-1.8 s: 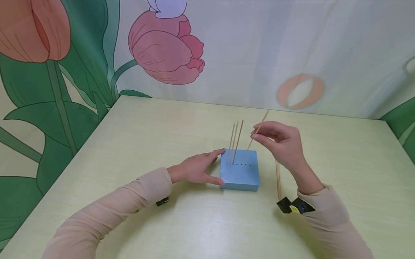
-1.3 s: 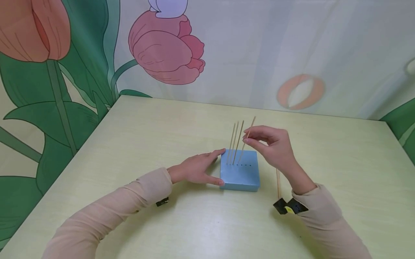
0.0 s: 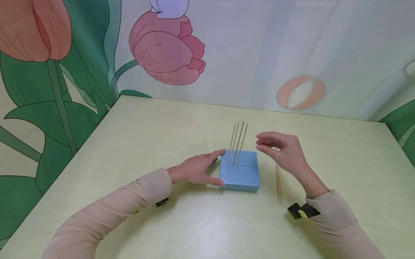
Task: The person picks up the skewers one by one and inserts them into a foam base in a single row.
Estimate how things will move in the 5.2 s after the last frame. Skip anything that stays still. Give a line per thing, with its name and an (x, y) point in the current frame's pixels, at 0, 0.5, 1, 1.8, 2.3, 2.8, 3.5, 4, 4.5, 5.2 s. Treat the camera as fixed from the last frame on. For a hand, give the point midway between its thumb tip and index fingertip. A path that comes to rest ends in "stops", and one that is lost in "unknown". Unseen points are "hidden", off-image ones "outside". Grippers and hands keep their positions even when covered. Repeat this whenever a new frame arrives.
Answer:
wooden skewer: (279, 173) (279, 173) (279, 173) (279, 173) (280, 172) (282, 172) (285, 161) (287, 146) (280, 141) (266, 133)
right hand: (253, 142) (264, 147) (275, 148) (272, 153) (274, 153) (278, 149) (281, 140) (279, 141) (273, 136) (255, 135)

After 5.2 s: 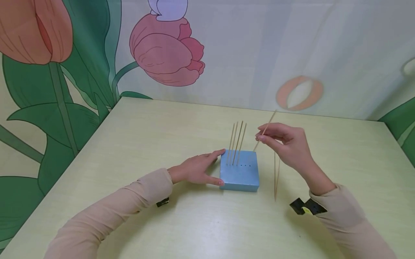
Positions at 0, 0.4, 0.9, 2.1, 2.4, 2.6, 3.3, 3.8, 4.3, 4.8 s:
wooden skewer: (264, 132) (252, 137) (248, 142) stops
right hand: (254, 134) (246, 137) (241, 141) (253, 144) (259, 145) (263, 146) (272, 150) (273, 151) stops

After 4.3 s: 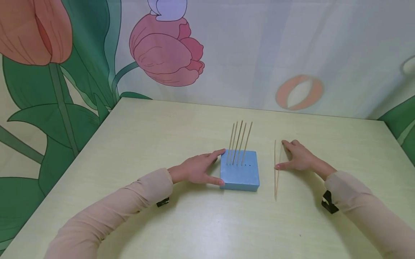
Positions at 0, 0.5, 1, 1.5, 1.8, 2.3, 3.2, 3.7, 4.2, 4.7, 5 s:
wooden skewer: (278, 171) (280, 171) (282, 170) (284, 159) (289, 136) (275, 137) (259, 136) (257, 136) (255, 138) (251, 144) (251, 144)
right hand: (273, 152) (275, 151) (280, 143) (283, 132) (285, 124) (269, 131) (252, 137) (251, 137) (248, 138) (244, 145) (244, 146)

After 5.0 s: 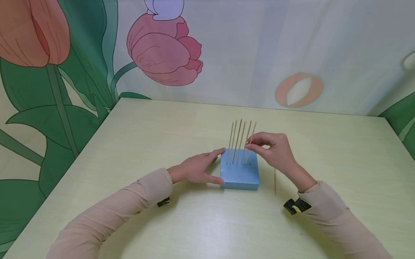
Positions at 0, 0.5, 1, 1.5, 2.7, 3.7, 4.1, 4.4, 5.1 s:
wooden skewer: (275, 170) (275, 170) (275, 170) (275, 170) (274, 167) (276, 165) (277, 166) (277, 165) (281, 148)
right hand: (243, 145) (255, 142) (264, 143) (269, 147) (268, 147) (269, 145) (272, 139) (273, 136) (275, 134)

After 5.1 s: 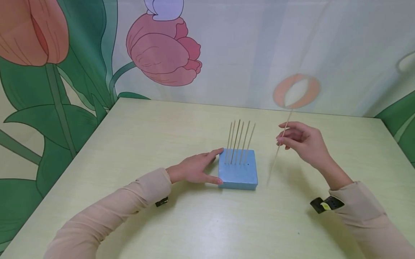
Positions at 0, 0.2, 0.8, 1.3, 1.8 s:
wooden skewer: (279, 146) (282, 134) (270, 133) (260, 137) (256, 141)
right hand: (273, 134) (272, 132) (261, 134) (253, 137) (248, 142)

